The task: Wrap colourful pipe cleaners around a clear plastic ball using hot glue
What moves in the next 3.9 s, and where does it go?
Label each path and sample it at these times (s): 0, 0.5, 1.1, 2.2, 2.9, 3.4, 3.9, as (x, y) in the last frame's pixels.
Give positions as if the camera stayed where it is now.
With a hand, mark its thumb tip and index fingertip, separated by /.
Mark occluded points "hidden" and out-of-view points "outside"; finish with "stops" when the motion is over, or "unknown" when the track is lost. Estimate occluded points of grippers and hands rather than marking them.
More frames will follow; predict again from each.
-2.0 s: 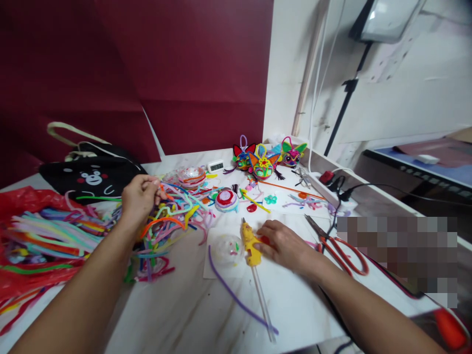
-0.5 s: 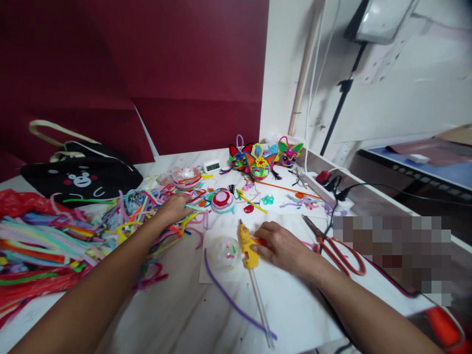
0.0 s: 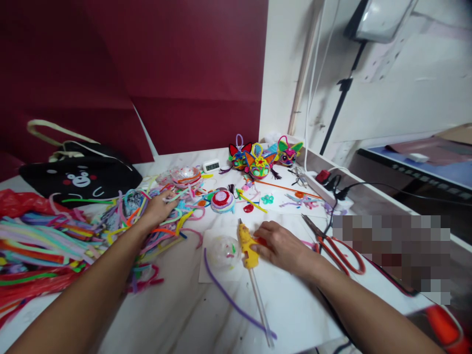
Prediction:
left hand: (179, 202)/(178, 201) (183, 208)/(185, 206) (173, 193)/(171, 196) (180, 197)/(176, 197) (176, 200)/(174, 194) (167, 191)/(163, 186) unknown

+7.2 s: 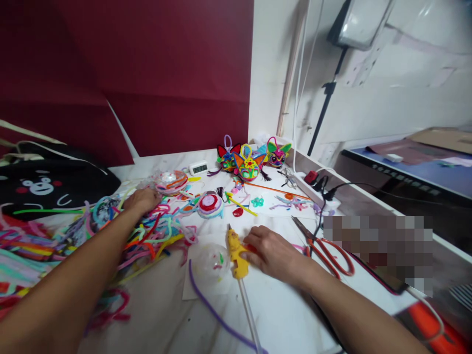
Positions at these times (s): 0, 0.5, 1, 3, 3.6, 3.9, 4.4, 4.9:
tangled pile of colourful pipe cleaners: (140, 236) (129, 242) (126, 242) hidden (117, 251) stops
short white pipe cleaner: hidden hidden hidden hidden (164, 196) (193, 207) (241, 231) (237, 226)
left hand: (163, 196)/(159, 192) (135, 186)/(131, 186) (115, 175)/(115, 174) unknown
right hand: (242, 254)/(244, 250) (242, 253)/(244, 251) (242, 253)/(244, 250) (245, 238)/(244, 240) (245, 239)/(244, 241) (246, 236)/(242, 230) (246, 234)/(244, 241) (246, 236)/(251, 237)

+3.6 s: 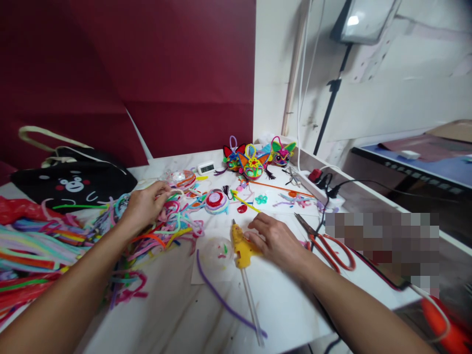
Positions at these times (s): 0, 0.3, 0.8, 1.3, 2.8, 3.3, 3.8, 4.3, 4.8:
short white pipe cleaner: (175, 193) (200, 202) (243, 224) (239, 219) (266, 204) (251, 213) (247, 217) (244, 221) (239, 213)
left hand: (172, 193)/(173, 194) (195, 203)/(194, 203) (235, 222)/(236, 222) (227, 215)/(225, 215) (194, 226)/(194, 225) (215, 211)/(215, 208) (249, 210)/(243, 213) (247, 202)/(240, 206) (231, 202)/(228, 199)
right hand: (247, 232)/(246, 234) (247, 229)/(244, 224) (247, 226)/(245, 233) (247, 227)/(252, 229) (266, 202)/(271, 203) (257, 217)/(256, 218) (257, 221)/(253, 226) (253, 227)/(250, 233) (258, 221)/(250, 223)

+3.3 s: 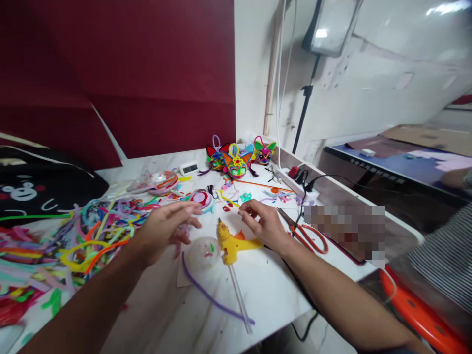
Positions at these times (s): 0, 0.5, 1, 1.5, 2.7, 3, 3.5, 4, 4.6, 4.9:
short white pipe cleaner: (236, 210) (232, 215) (229, 219) (224, 211) (221, 217) (222, 216) (226, 222) (221, 229) (233, 233) (223, 233)
left hand: (199, 211)/(199, 208) (233, 207)/(228, 211) (231, 199)/(225, 204) (216, 201)/(213, 198) (203, 217)/(202, 228) (204, 213)/(202, 225) (214, 226)/(214, 232) (206, 233)/(210, 236) (224, 233)/(224, 240) (213, 237)/(214, 240)
right hand: (242, 213)/(241, 214) (242, 217)/(239, 222) (238, 223)/(235, 229) (242, 218)/(235, 220) (240, 217)/(241, 221) (239, 218)/(239, 222) (237, 221)/(236, 224) (236, 227)/(234, 230) (234, 235)/(230, 236) (233, 235)/(232, 237)

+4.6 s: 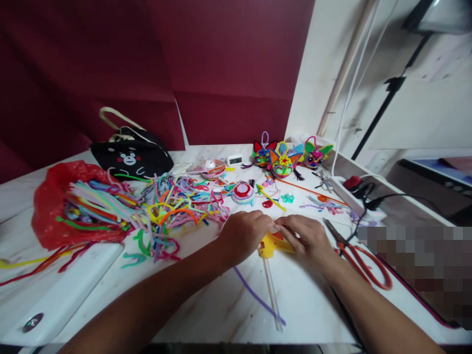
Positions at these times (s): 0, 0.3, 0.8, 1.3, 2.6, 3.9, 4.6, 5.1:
tangled pile of colourful pipe cleaners: (173, 205) (173, 205) (173, 205) (173, 205) (173, 205) (179, 200) (182, 200) (185, 199)
short white pipe cleaner: (276, 226) (267, 223) (260, 224) (259, 222) (261, 226) (272, 224) stops
left hand: (267, 224)/(264, 230) (256, 225)/(256, 228) (243, 224)/(245, 226) (241, 223)/(241, 224) (242, 229)/(243, 230) (191, 195)/(190, 198) (207, 198)/(208, 198) unknown

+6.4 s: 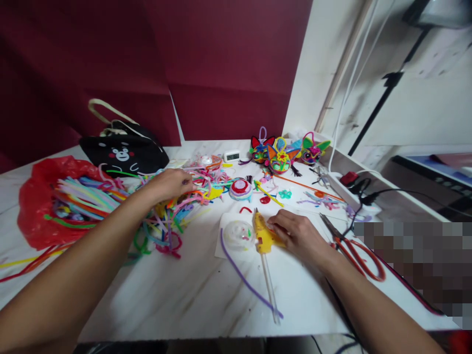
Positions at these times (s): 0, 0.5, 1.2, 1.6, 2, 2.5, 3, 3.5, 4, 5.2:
tangled pile of colourful pipe cleaners: (173, 205) (171, 195) (168, 194) (168, 194) (168, 194) (168, 194) (168, 194) (174, 201) (171, 197) (170, 199)
yellow pipe-cleaner ornament piece: (214, 194) (213, 193) (208, 181) (210, 188) (227, 184) (220, 183) (210, 178) (208, 179) (208, 179) (183, 194)
left hand: (197, 186)/(189, 188) (203, 198)/(200, 202) (196, 188)/(193, 184) (198, 190)/(198, 184) (212, 188)/(209, 186) (208, 183)/(204, 188) (201, 172)/(204, 181) (199, 179)/(196, 180) (184, 214)/(195, 204) (167, 195)/(163, 200)
right hand: (273, 226)/(267, 228) (273, 225)/(268, 228) (272, 226)/(267, 228) (273, 226)/(268, 228) (274, 220)/(269, 219) (275, 218)/(270, 216) (276, 220)/(270, 222) (274, 222)/(269, 225) stops

